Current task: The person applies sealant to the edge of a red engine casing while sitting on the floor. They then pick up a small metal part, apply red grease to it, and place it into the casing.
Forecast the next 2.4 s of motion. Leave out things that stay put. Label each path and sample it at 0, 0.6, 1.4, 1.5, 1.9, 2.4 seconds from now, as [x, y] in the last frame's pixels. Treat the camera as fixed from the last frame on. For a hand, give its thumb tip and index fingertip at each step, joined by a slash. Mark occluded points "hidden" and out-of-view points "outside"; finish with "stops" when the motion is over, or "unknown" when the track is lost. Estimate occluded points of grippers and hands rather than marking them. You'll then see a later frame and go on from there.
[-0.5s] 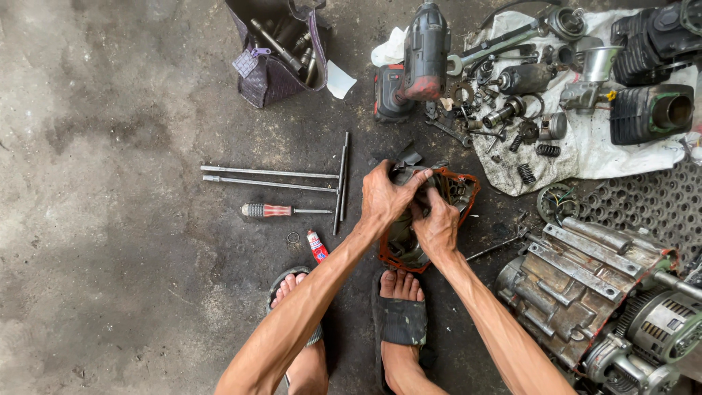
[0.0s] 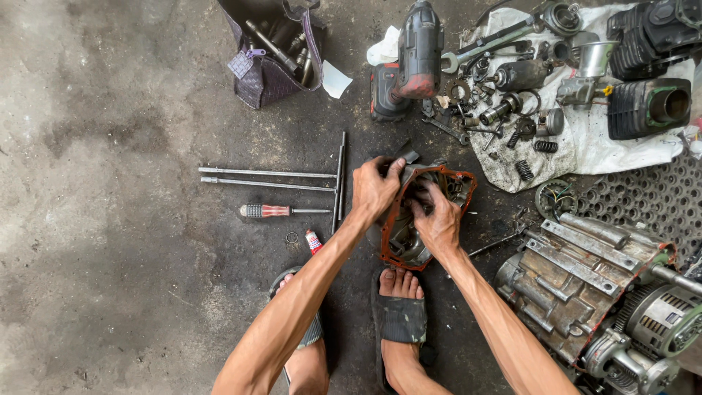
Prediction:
left hand: [401, 158]/[395, 161] [397, 158]/[394, 163] [408, 165]/[400, 166] [406, 163]/[398, 166] [385, 165]/[388, 165] [382, 155]/[376, 170]
right hand: [410, 199]/[416, 182] [412, 201]/[416, 185] [436, 213]/[442, 201] [441, 219]/[448, 207] [469, 227]/[473, 221] [490, 218]/[458, 221]

